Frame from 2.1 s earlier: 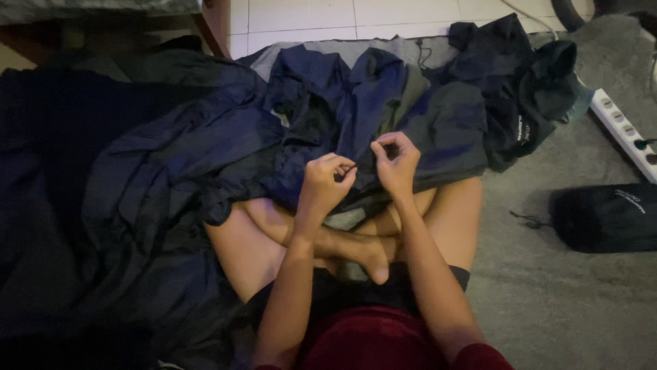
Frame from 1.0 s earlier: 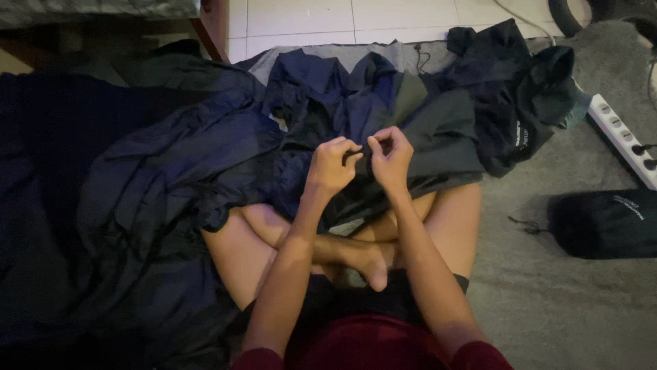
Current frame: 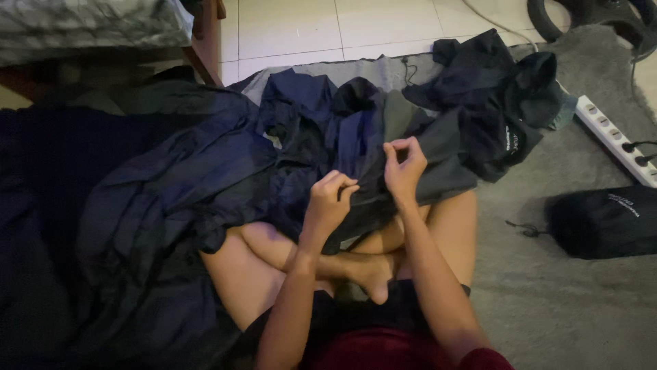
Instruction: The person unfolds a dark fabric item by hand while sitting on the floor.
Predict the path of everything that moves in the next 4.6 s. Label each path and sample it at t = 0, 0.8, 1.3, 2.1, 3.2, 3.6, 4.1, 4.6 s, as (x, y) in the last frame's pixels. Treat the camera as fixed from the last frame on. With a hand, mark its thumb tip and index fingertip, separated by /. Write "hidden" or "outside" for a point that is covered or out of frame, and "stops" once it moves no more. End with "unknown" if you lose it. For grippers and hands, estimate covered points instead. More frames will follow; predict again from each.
dark navy jacket with olive lining: (361, 149) (357, 165) (355, 158) (359, 155) (356, 155) (355, 160) (352, 160) (352, 164)
left hand: (358, 189)/(355, 191) (368, 240)/(369, 235) (305, 195)/(306, 190) (339, 187)/(336, 185) (344, 202)/(341, 203) (324, 208)/(322, 203) (348, 201)/(351, 196) (329, 221)/(327, 218)
right hand: (386, 148)/(392, 153) (352, 105)/(363, 101) (410, 107)/(429, 91) (336, 186)/(343, 183) (361, 176)/(368, 181) (382, 164)/(386, 170) (371, 159)/(374, 158) (384, 157)/(392, 141)

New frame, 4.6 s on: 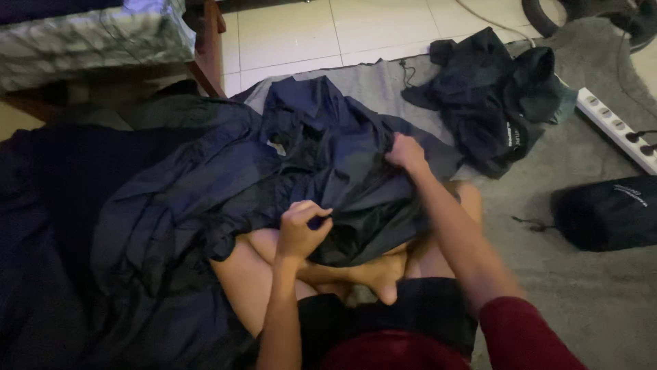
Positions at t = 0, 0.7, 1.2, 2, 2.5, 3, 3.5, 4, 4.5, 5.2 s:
dark navy jacket with olive lining: (354, 170) (353, 174) (356, 163) (362, 159) (362, 159) (362, 161) (360, 161) (358, 165) (360, 177) (357, 178)
left hand: (334, 226)/(331, 223) (342, 231)/(338, 228) (325, 206)/(323, 209) (334, 193)/(331, 172) (341, 186)/(337, 168) (329, 202)/(331, 198) (352, 185)/(352, 184) (354, 195)/(350, 179) (349, 216)/(345, 213) (373, 208)/(371, 206)
right hand: (386, 161)/(393, 145) (372, 123)/(388, 127) (405, 91)/(411, 84) (335, 192)/(334, 187) (343, 183)/(341, 181) (359, 180)/(359, 184) (357, 180)/(359, 184) (360, 179)/(363, 182) (384, 164)/(389, 168) (378, 170)/(383, 170)

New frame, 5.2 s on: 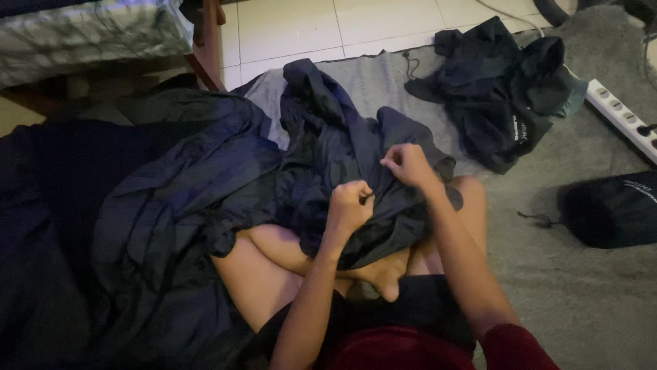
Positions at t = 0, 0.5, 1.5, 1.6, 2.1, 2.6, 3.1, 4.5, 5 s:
dark navy jacket with olive lining: (359, 173) (353, 179) (372, 167) stops
left hand: (375, 203)/(373, 201) (380, 227)/(380, 229) (348, 204)/(348, 194) (350, 206)/(353, 196) (346, 218)/(346, 209) (347, 215)/(346, 202) (372, 183)/(364, 178) (354, 191)/(351, 187) (363, 195)/(360, 190)
right hand: (381, 165)/(386, 165) (327, 136)/(351, 124) (371, 165)/(383, 159) (389, 163)/(399, 153) (390, 151)/(396, 149) (369, 125)/(366, 125) (383, 187)/(383, 174) (402, 199)/(423, 179) (384, 143)/(390, 139)

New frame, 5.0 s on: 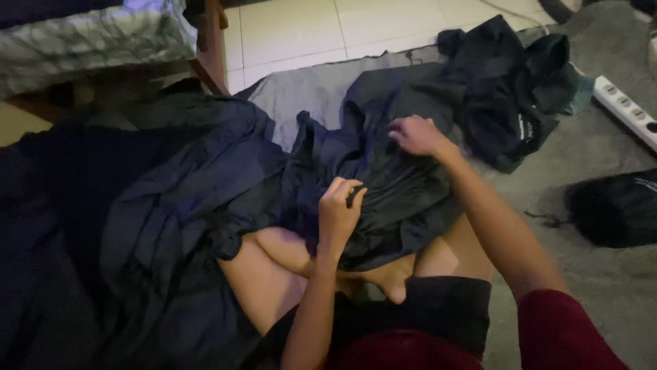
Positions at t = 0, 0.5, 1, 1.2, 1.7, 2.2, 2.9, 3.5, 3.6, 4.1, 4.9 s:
left hand: (367, 197)/(363, 192) (362, 197)/(357, 193) (360, 195)/(358, 193) (366, 198)/(363, 195) (371, 213)/(360, 203) (382, 190)/(382, 189) (379, 189)/(377, 179) (390, 171)/(400, 164) (392, 170)/(400, 161) (396, 180)/(399, 173) (356, 115)/(359, 126)
right hand: (386, 144)/(393, 140) (360, 134)/(359, 133) (358, 191)/(357, 179) (358, 186)/(360, 178) (376, 169)/(378, 160) (383, 180)/(391, 178) (405, 146)/(405, 139) (390, 157)/(392, 146) (388, 155)/(391, 145) (395, 147)/(392, 147) (374, 149)/(380, 110)

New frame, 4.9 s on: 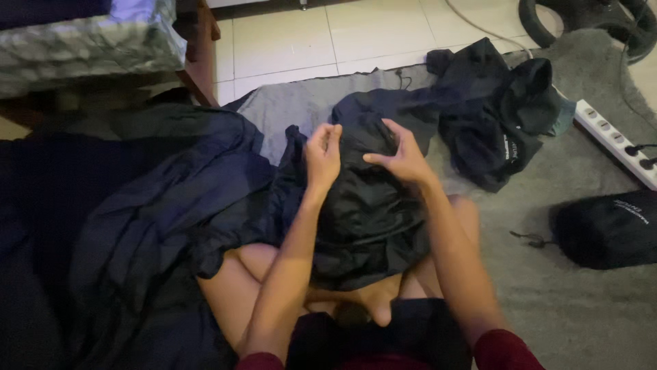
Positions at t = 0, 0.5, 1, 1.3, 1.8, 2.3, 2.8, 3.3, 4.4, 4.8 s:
left hand: (344, 132)/(347, 143) (335, 164)/(333, 183) (325, 153)/(323, 165) (345, 175)/(338, 180) (344, 172)/(341, 158) (331, 157)/(321, 139) (326, 167)/(327, 166) (320, 160)/(320, 169) (327, 155)/(317, 151) (348, 183)/(340, 178)
right hand: (361, 167)/(368, 128) (345, 172)/(363, 155) (359, 156)/(362, 152) (365, 154)/(368, 153) (359, 158)/(362, 161) (357, 174)/(366, 170) (364, 154)/(370, 152) (377, 149)/(388, 152) (378, 143)/(389, 135) (347, 195)/(365, 183)

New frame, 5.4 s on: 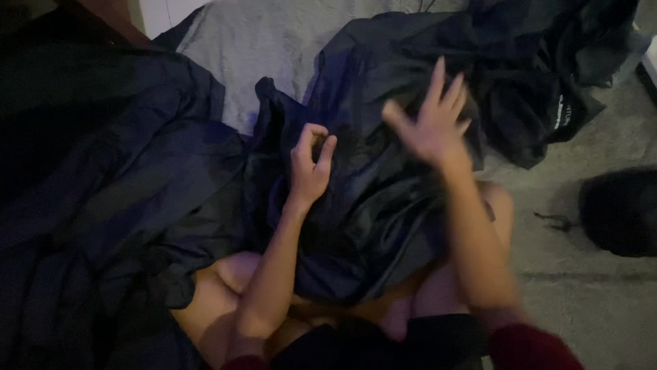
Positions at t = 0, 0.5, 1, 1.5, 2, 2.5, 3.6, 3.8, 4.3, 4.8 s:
dark navy jacket with olive lining: (370, 159) (352, 135) (357, 140) (356, 146) (352, 145) (351, 143) (356, 142) (358, 137) stops
left hand: (336, 145)/(331, 148) (320, 137)/(312, 132) (317, 133)/(310, 129) (311, 136)/(309, 132) (310, 148)/(285, 171) (329, 140)/(314, 155) (325, 150)/(315, 148) (356, 167)/(341, 167) (309, 144)/(317, 141) (356, 157)/(332, 144)
right hand: (385, 116)/(437, 74) (322, 82)/(330, 42) (340, 144)/(350, 131) (351, 129)/(361, 114) (343, 154)/(356, 143) (365, 136)/(362, 135) (368, 136)/(371, 152) (390, 114)/(383, 132) (389, 102)/(388, 106) (381, 105)/(381, 115)

